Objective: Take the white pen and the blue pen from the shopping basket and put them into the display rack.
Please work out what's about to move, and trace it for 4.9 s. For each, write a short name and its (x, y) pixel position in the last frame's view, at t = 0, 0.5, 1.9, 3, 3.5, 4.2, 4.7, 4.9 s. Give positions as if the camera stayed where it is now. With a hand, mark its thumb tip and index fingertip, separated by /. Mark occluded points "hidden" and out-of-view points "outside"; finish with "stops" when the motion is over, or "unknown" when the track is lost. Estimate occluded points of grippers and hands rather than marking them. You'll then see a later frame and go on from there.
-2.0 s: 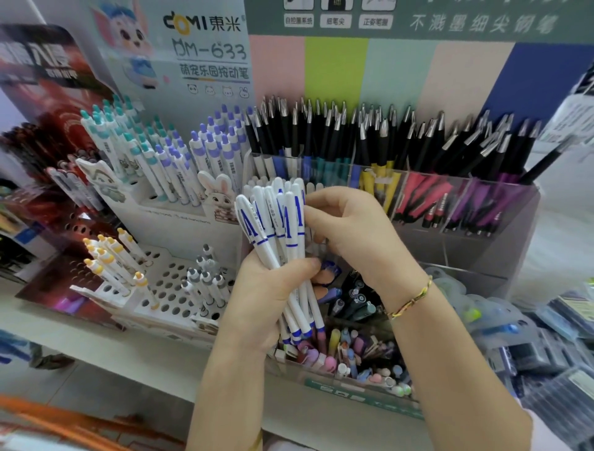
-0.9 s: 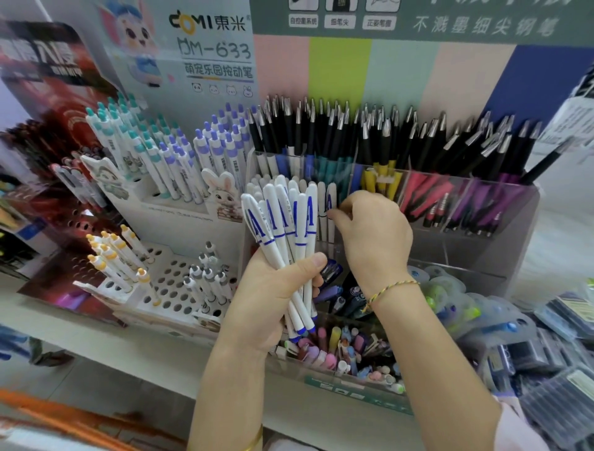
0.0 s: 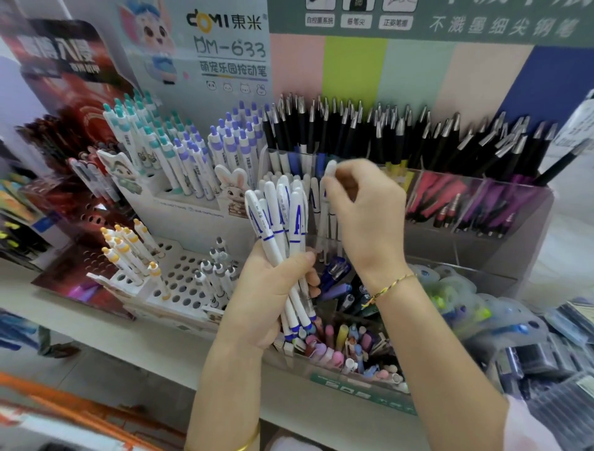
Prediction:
bunch of white pens: (286, 253) (289, 252) (287, 251) (289, 246) (296, 247) (286, 243) (300, 247) (298, 247)
white pen with blue markings: hidden hidden hidden hidden hidden hidden (322, 248) (331, 233)
left hand: (311, 252)/(310, 240) (311, 252)/(313, 228) (309, 248)/(309, 223) (313, 244)/(320, 238) (322, 240)/(330, 228) (312, 233)/(313, 234) (326, 239)/(334, 232) (325, 238)/(334, 229)
right hand: (326, 173)/(328, 178) (325, 180)/(331, 205) (327, 183)/(336, 192) (327, 196)/(343, 205) (318, 190)/(318, 186) (311, 198)/(324, 201) (315, 186)/(307, 207) (331, 174)/(326, 183)

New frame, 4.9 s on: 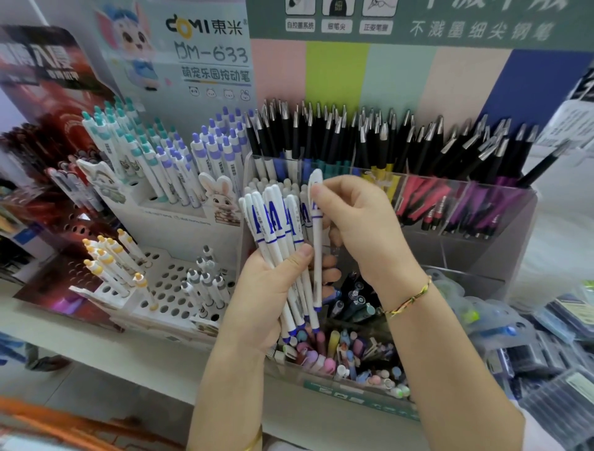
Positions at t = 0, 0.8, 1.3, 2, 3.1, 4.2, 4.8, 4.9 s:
bunch of white pens: (284, 256) (274, 255) (282, 256) (274, 253) (272, 252) (285, 257) (265, 252) (267, 252)
white pen with blue markings: hidden hidden (304, 260) (333, 204) hidden hidden hidden hidden
white pen with blue markings: hidden hidden hidden hidden hidden (308, 239) (320, 223) (317, 232)
left hand: (311, 245)/(321, 236) (296, 242)/(302, 239) (308, 244)/(318, 237) (302, 242)/(307, 243) (294, 242)/(300, 228) (309, 243)/(319, 237) (286, 237)/(290, 238) (289, 238)/(289, 240)
right hand: (316, 180)/(311, 189) (304, 202)/(319, 209) (305, 198)/(306, 219) (335, 161)/(345, 170) (373, 144)/(363, 158) (310, 194)/(310, 193) (322, 180)/(325, 168) (313, 194)/(318, 182)

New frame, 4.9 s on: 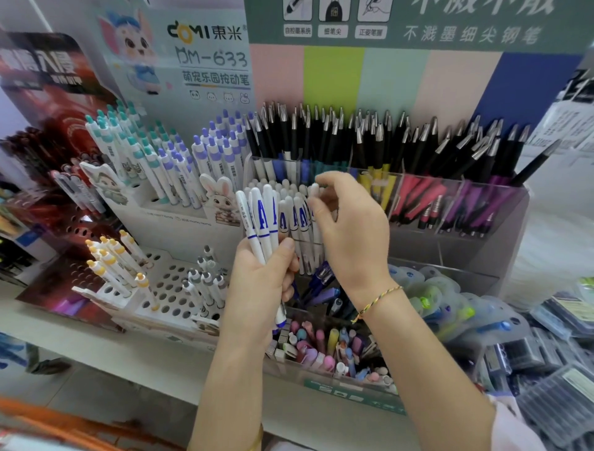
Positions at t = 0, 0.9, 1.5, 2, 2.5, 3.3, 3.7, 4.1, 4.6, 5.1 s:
bunch of white pens: (266, 251) (270, 249) (282, 251) (271, 249) (282, 251) (274, 247) (280, 250) (286, 252) (294, 253) (276, 252)
white pen with blue markings: hidden (353, 187) (333, 227) hidden hidden hidden hidden hidden hidden hidden
white pen with blue markings: hidden hidden hidden (343, 192) (318, 236) hidden hidden hidden hidden hidden
white pen with blue markings: hidden hidden hidden hidden hidden (345, 198) (339, 212) (327, 239) hidden hidden
white pen with blue markings: hidden hidden hidden hidden hidden hidden hidden hidden (313, 233) (329, 216)
left hand: (288, 237)/(289, 239) (289, 236)/(301, 233) (300, 237)/(315, 233) (291, 237)/(306, 230) (304, 235)/(305, 245) (291, 232)/(308, 234) (301, 236)/(310, 235) (301, 236)/(315, 235) (314, 239)/(331, 239) (297, 235)/(305, 238)
right hand: (312, 194)/(316, 182) (379, 144)/(366, 144) (329, 191)/(339, 190) (365, 153)/(356, 154) (314, 211)/(329, 216) (381, 150)/(361, 155) (352, 167)/(345, 166) (329, 202)/(337, 206) (324, 189)/(318, 187) (339, 178)/(340, 167)

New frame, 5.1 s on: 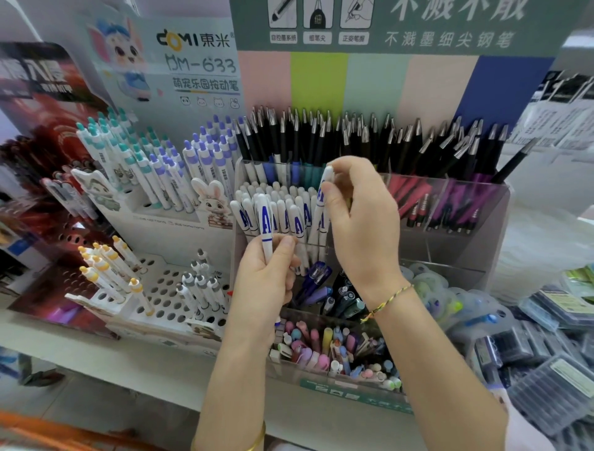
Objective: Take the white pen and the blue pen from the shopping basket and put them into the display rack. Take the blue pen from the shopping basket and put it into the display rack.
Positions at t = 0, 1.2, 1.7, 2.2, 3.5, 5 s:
white pen with blue markings: hidden (338, 190) (318, 236) hidden hidden hidden
left hand: (288, 236)/(296, 239) (291, 247)/(304, 240) (295, 246)/(304, 237) (284, 283)/(292, 271) outside outside
right hand: (327, 179)/(328, 168) (348, 153)/(355, 147) (315, 210)/(329, 217) (302, 240)/(327, 238) outside outside

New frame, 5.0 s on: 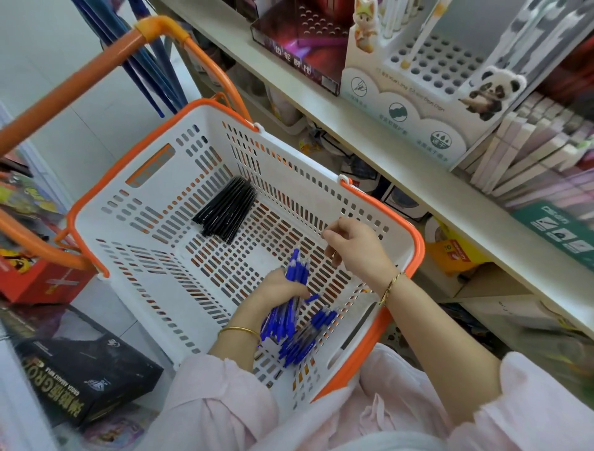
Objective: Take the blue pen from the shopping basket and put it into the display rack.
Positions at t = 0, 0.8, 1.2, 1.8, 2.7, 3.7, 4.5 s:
bunch of blue pens: (286, 302) outside outside outside outside outside outside
left hand: (310, 294)/(299, 285) outside outside outside outside outside outside
right hand: (325, 228)/(321, 235) outside outside outside outside outside outside

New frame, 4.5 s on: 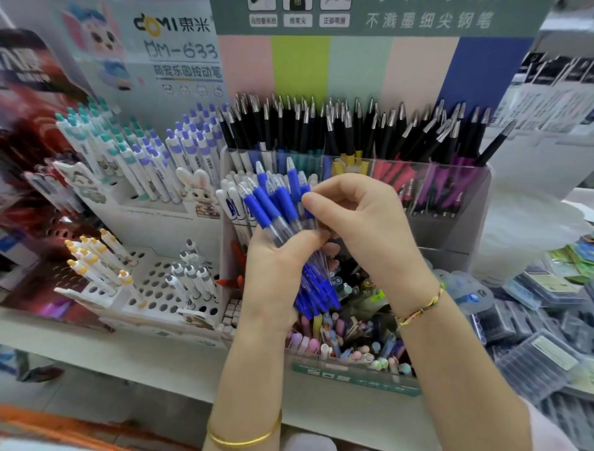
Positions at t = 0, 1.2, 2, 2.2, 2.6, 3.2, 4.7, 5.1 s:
bunch of blue pens: (295, 242) (296, 257) (314, 256) (311, 252) (310, 242) (286, 233) (277, 245) (282, 244)
blue pen with clear barrel: (314, 232) (338, 205) hidden hidden hidden hidden hidden hidden
blue pen with clear barrel: hidden hidden hidden (329, 247) (331, 227) (339, 215) hidden hidden
blue pen with clear barrel: hidden hidden hidden hidden hidden hidden (372, 171) (332, 215)
left hand: (327, 227)/(321, 199) (317, 243)/(309, 226) (340, 253)/(334, 232) (343, 247)/(339, 224) (334, 225)/(332, 209) (308, 214)/(323, 197) (297, 229)/(293, 209) (306, 231)/(296, 213)
right hand: (303, 195)/(305, 200) (346, 172)/(345, 173) (343, 186)/(340, 207) (330, 196)/(322, 212) (326, 177)/(323, 193) (360, 172)/(349, 184) (384, 137)/(381, 145) (325, 215)/(335, 203)

